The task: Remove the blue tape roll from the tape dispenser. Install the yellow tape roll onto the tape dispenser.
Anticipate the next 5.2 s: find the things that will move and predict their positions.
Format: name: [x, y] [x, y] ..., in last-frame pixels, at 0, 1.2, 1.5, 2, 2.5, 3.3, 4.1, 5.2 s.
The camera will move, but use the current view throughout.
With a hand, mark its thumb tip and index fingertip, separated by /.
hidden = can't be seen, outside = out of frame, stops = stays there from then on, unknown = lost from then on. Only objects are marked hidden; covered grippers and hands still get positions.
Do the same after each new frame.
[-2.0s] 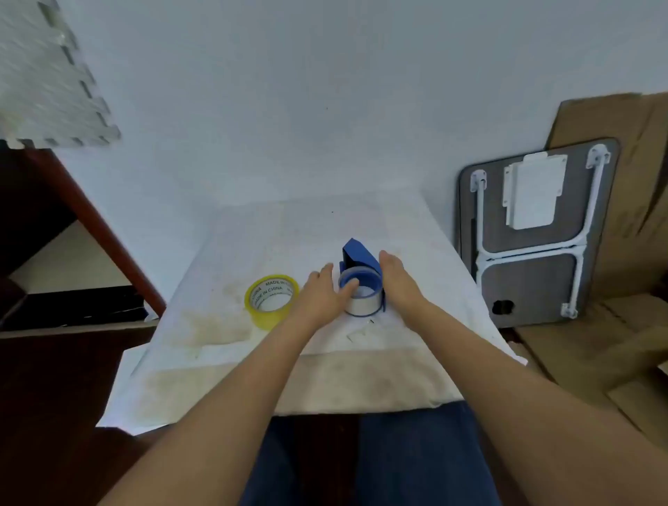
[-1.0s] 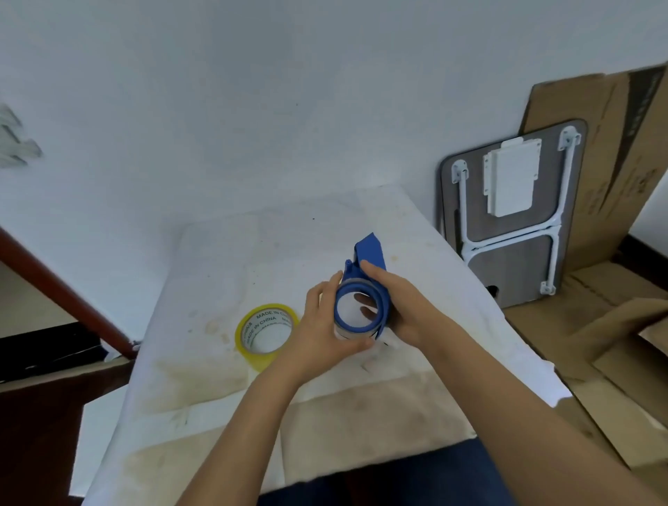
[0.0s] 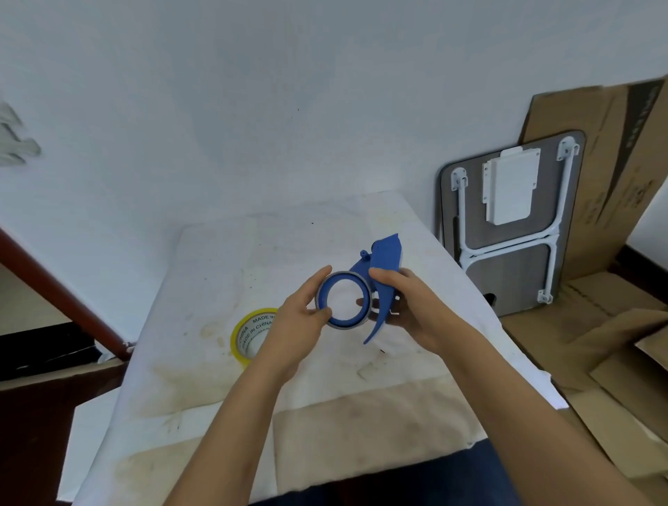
blue tape dispenser: [376, 280] [363, 277] [339, 285] [343, 288] [362, 296] [373, 294] [370, 299] [367, 301]
nearly empty whitish tape roll: [343, 299] [253, 262] [232, 282] [229, 290] stops
yellow tape roll: [257, 337] [257, 337] [257, 337] [257, 337] [265, 344] [316, 296] [322, 302] [330, 311]
left hand: [327, 309]/[329, 266] [287, 274]/[248, 241] [247, 296]/[214, 255] [242, 292]/[222, 255] [262, 313]/[273, 308] [288, 299]/[290, 297] [294, 302]/[291, 301] [305, 300]/[300, 300]
right hand: [368, 274]/[372, 273] [359, 264]/[364, 260] [333, 271]/[336, 271] [337, 275]/[343, 272] [355, 283]/[359, 279] [368, 279]/[372, 279] [367, 284]/[366, 285] [361, 287]/[359, 288]

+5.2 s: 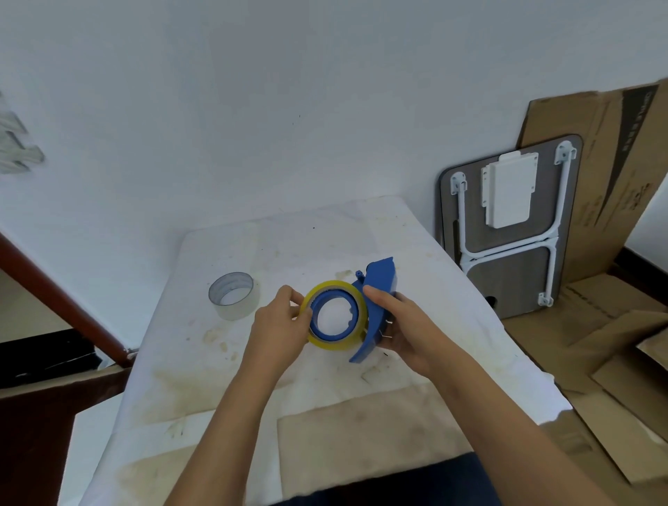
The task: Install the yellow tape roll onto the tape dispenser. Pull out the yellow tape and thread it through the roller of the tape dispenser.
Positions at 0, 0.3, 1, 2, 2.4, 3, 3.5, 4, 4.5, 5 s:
blue tape dispenser: [371, 305] [374, 302] [381, 292] [352, 276] [347, 267] [351, 270] [357, 276] [356, 277] [359, 276] [364, 285]
yellow tape roll: [334, 315] [338, 321] [357, 322] [348, 316] [344, 311] [348, 312] [353, 317] [352, 319] [353, 317] [358, 327]
left hand: [309, 304]/[303, 304] [313, 303]/[315, 309] [354, 329]/[353, 313] [359, 310]/[358, 296] [356, 304]/[352, 288] [357, 304]/[358, 292] [356, 305]/[365, 299] [357, 304]/[366, 300] [359, 304]/[366, 299] [359, 311]/[356, 300]
right hand: [364, 291]/[362, 292] [370, 296]/[362, 291] [384, 277]/[366, 272] [382, 270]/[378, 278] [361, 273]/[361, 272] [365, 268]/[364, 272] [376, 265]/[377, 269] [375, 269]/[377, 274] [379, 257]/[378, 259] [380, 256]/[376, 255]

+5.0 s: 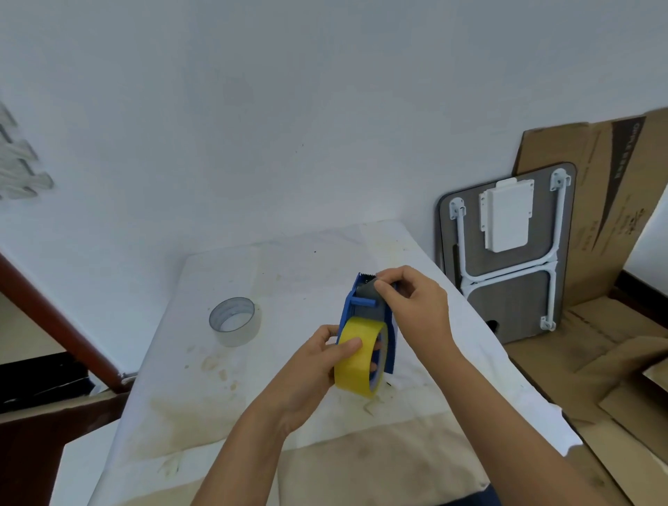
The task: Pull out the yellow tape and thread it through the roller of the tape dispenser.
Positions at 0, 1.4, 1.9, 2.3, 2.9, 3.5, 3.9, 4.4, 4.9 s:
blue tape dispenser: [366, 313] [344, 331] [350, 330] [352, 334] [353, 334] [359, 336] [360, 340] [362, 342] [357, 348]
yellow tape roll: [361, 356] [345, 377] [352, 376] [354, 379] [357, 378] [361, 382] [362, 387] [362, 390] [353, 392]
left hand: [361, 340]/[359, 328] [358, 347]/[345, 312] [365, 358]/[346, 311] [366, 362]/[348, 315] [331, 320]/[360, 337] [341, 316]/[357, 318] [338, 322]/[366, 337] [343, 326]/[361, 321] [339, 328]/[355, 317]
right hand: [382, 283]/[378, 283] [349, 306]/[349, 305] [362, 291]/[361, 292] [361, 295]/[355, 298] [361, 285]/[356, 288] [370, 279]/[366, 284] [370, 278]/[366, 282] [375, 275]/[369, 279] [371, 288]/[364, 286]

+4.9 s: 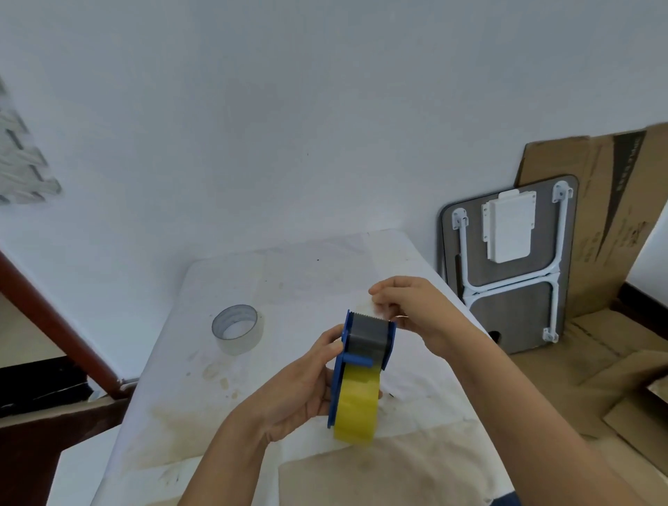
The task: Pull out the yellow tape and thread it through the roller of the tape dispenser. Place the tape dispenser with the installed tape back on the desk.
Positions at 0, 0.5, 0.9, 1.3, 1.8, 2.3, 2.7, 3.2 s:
blue tape dispenser: [361, 359] [360, 347] [353, 341] [347, 327] [341, 316] [349, 321] [339, 314] [335, 291]
yellow tape roll: [357, 403] [354, 394] [348, 389] [353, 378] [341, 361] [352, 363] [347, 349] [342, 316]
left hand: [343, 338]/[359, 326] [339, 325]/[362, 314] [329, 317]/[360, 319] [324, 311]/[367, 330] [311, 303]/[349, 319] [341, 349]/[320, 318] [321, 331]/[307, 316] [298, 304]/[294, 296]
right hand: [375, 298]/[368, 296] [373, 300]/[366, 299] [367, 298]/[356, 300] [372, 287]/[352, 295] [347, 335]/[346, 287] [359, 340]/[361, 290] [352, 324]/[343, 286] [346, 296]/[339, 276]

